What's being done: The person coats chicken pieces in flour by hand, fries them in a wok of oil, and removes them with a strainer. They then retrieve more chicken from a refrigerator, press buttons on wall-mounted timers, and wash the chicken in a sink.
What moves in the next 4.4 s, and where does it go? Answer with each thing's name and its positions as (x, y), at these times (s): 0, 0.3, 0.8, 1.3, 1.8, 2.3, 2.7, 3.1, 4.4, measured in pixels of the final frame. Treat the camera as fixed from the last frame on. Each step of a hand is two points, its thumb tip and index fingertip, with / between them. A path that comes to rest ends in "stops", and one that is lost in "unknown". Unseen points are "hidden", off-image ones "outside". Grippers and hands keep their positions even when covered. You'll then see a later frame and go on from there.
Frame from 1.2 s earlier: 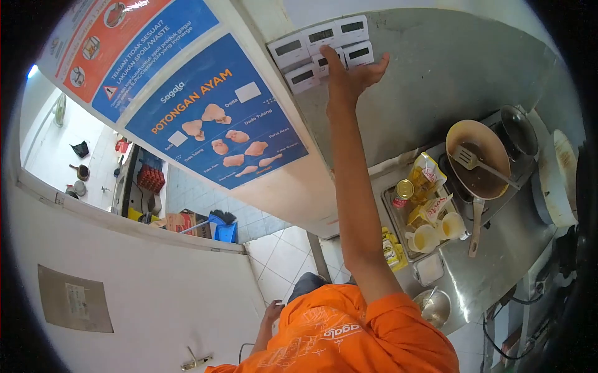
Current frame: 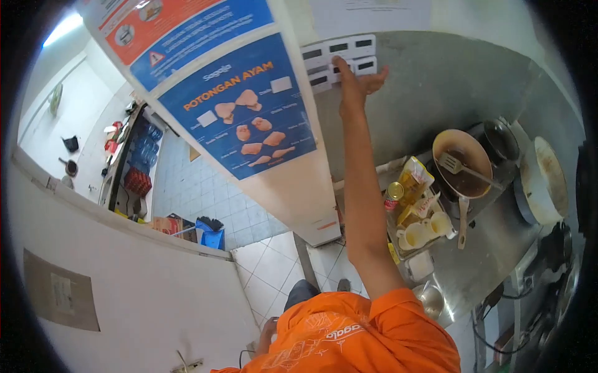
left hand: (283, 317)/(280, 314) (283, 314)/(280, 313) (278, 299)/(277, 296) (278, 302)/(276, 300) (271, 301)/(270, 298) (272, 296)/(270, 294) (266, 308)/(265, 309) (226, 281)/(228, 284) (186, 160)/(188, 163)
right hand: (336, 59)/(384, 69) (336, 60)/(383, 68) (338, 60)/(384, 69) (333, 61)/(381, 66) (333, 61)/(379, 65) (355, 83)/(381, 81) (266, 242)/(265, 240) (231, 211)/(231, 209) (212, 111)/(212, 113)

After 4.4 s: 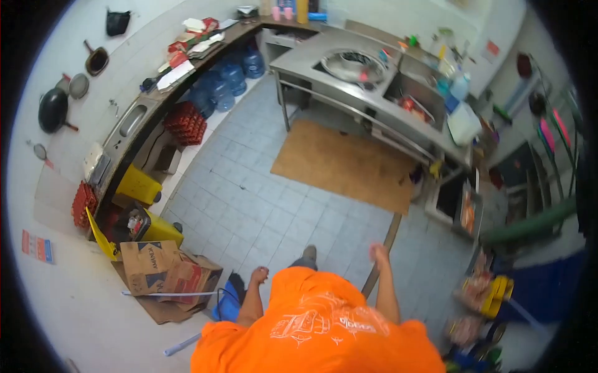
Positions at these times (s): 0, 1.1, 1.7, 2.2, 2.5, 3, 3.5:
left hand: (268, 267)/(268, 267) (322, 165)/(322, 169) (348, 113)/(346, 116) (360, 119)/(355, 121) (360, 132)/(354, 136) (358, 145)/(352, 150) (352, 160)/(348, 166)
right hand: (373, 241)/(371, 243) (397, 40)/(407, 49) (399, 47)/(399, 49) (407, 72)/(401, 77) (400, 88)/(396, 95) stops

